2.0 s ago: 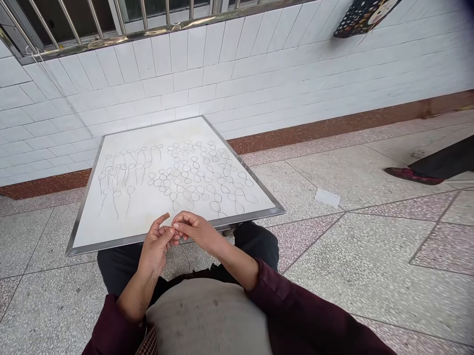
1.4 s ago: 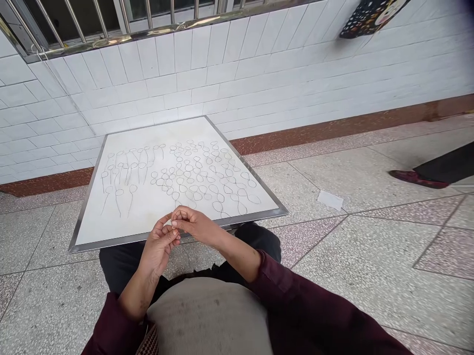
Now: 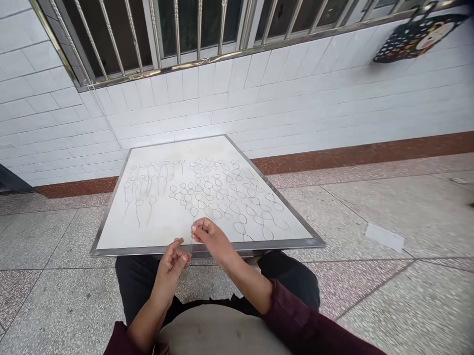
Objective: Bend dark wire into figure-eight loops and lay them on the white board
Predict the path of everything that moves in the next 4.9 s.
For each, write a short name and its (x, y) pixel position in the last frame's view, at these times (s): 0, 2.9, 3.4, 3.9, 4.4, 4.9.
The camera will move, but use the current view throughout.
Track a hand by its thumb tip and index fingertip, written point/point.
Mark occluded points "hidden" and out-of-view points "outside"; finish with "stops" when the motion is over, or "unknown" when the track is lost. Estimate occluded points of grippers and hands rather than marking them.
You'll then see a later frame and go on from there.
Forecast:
thin dark looped wire: (192, 237) (166, 186) (170, 180) stops
left hand: (187, 254)/(183, 241) (169, 204)/(169, 194) (170, 196)/(167, 188) (164, 196)/(158, 187) (173, 220)/(174, 210) (174, 218)/(175, 210)
right hand: (193, 224)/(196, 228) (249, 285)/(243, 283) unknown

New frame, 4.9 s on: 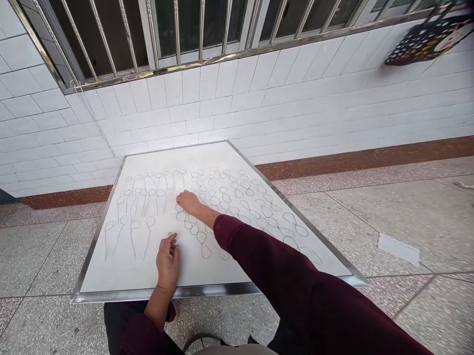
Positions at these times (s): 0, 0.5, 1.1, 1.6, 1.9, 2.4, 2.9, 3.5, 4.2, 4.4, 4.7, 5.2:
thin dark looped wire: (177, 204) (177, 204) (191, 264) (212, 299) (205, 287) (201, 291) (192, 298) (214, 318) (211, 312) (207, 308) (208, 314) (207, 315)
left hand: (175, 246)/(175, 235) (175, 244)/(172, 233) (176, 274)/(185, 263) (198, 299)/(212, 292) (191, 297)/(203, 287) (191, 296)/(202, 290) (185, 294)/(194, 290) (209, 307)/(198, 269) (207, 306)/(193, 273) (204, 304)/(192, 275) (200, 304)/(189, 273) (195, 312)/(189, 278)
right hand: (174, 205)/(174, 200) (175, 205)/(175, 202) (200, 252)/(194, 261) (206, 287)/(205, 290) (206, 281)/(199, 280) (205, 290)/(191, 280) (205, 312)/(185, 286) (214, 280)/(204, 262) (209, 296)/(204, 281) (207, 302)/(206, 302) (212, 298)/(210, 299) (234, 302)/(219, 294)

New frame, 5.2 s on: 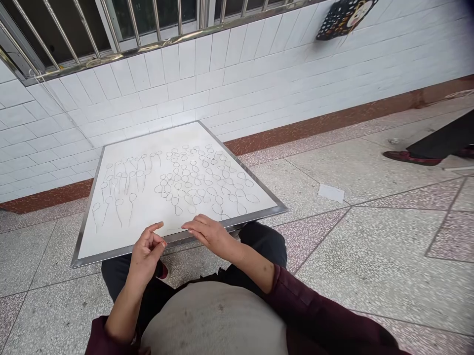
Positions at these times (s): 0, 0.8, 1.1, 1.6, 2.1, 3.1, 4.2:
thin dark looped wire: (173, 240) (178, 254) (177, 251) (177, 254) (177, 253) (178, 244) (161, 219)
left hand: (165, 240)/(162, 224) (165, 261)/(173, 239) (170, 256)/(172, 230) (173, 261)/(178, 233) (173, 260)/(179, 232) (161, 254)/(175, 235) (166, 226)/(161, 218)
right hand: (191, 229)/(182, 228) (202, 238)/(197, 244) (191, 242)/(182, 244) (189, 248)/(181, 255) (186, 252)/(182, 261) (202, 238)/(191, 241) (187, 246)/(184, 243)

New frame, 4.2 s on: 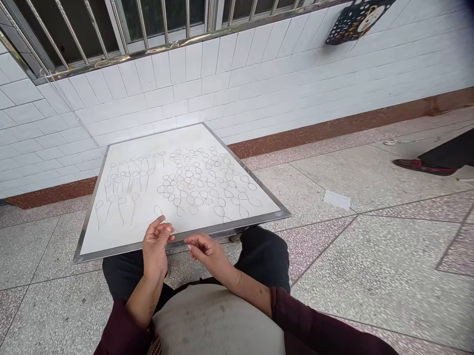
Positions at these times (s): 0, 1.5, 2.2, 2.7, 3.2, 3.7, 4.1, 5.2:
thin dark looped wire: (163, 219) (183, 232) (184, 240) (182, 237) (180, 237) (176, 234) (175, 234) (171, 229)
left hand: (168, 226)/(163, 217) (179, 240)/(171, 219) (182, 240)/(178, 225) (180, 239)/(175, 224) (181, 239)/(175, 223) (179, 236)/(167, 221) (179, 237)/(168, 222) (171, 231)/(161, 220)
right hand: (188, 246)/(186, 243) (186, 225)/(180, 221) (186, 238)/(182, 239) (180, 230)/(181, 235) (178, 233)/(180, 237) (176, 231)/(177, 234) (177, 233)/(176, 234) (176, 231)/(175, 228)

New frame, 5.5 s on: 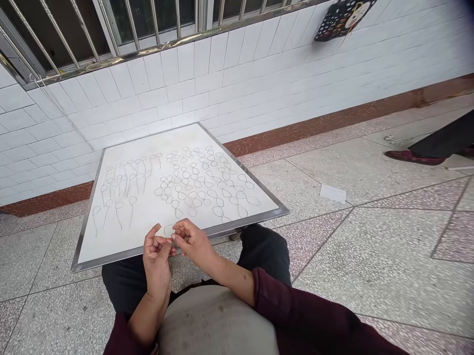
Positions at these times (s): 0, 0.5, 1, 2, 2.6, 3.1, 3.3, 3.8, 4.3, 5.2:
thin dark looped wire: (169, 233) (170, 233) (170, 233) (170, 235) (171, 236) (177, 235) (177, 235) (161, 232) (157, 229) (154, 228)
left hand: (169, 237)/(158, 225) (168, 237)/(160, 227) (171, 237)/(162, 228) (172, 239)/(161, 226) (173, 239)/(165, 227) (177, 241)/(175, 229) (180, 241)/(173, 227) (166, 235)/(154, 223) (163, 231)/(148, 220) (160, 228)/(147, 217)
right hand: (172, 237)/(174, 231) (176, 226)/(176, 237) (178, 228)/(180, 233) (175, 229)/(175, 232) (176, 229)/(172, 232) (179, 228)/(176, 229) (179, 228)/(176, 227) (169, 249)/(169, 251) (167, 242)/(166, 244) (166, 244)/(167, 253)

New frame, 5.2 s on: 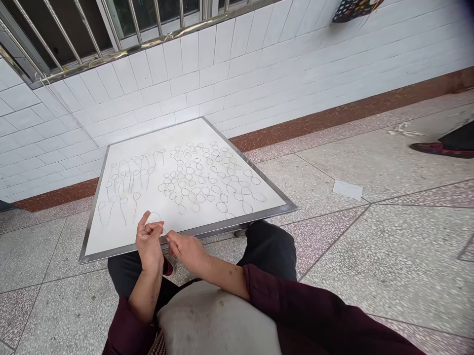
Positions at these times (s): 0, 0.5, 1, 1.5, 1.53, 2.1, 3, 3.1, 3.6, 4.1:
thin dark looped wire: (156, 223) (145, 226) (150, 218) (151, 208) (151, 208) (146, 203) stops
thin dark looped wire: (179, 201) (179, 201) (179, 201) (179, 201) (179, 201) (179, 201) (179, 201) (179, 201) (181, 200) (164, 225)
left hand: (162, 223)/(149, 213) (150, 223)/(139, 214) (154, 222)/(144, 216) (155, 227)/(148, 220) (154, 228)/(148, 220) (150, 230)/(146, 224) (160, 235)/(159, 230) (162, 236)/(161, 231) (163, 239)/(162, 232) (164, 229)/(158, 217)
right hand: (169, 239)/(169, 247) (171, 259)/(170, 265) (167, 246)/(168, 255) (160, 225)/(160, 231) (159, 225)/(159, 230) (152, 220)/(152, 222) (179, 219)/(176, 218) (183, 212)/(182, 211) (183, 209)/(182, 209) (171, 229)/(172, 232)

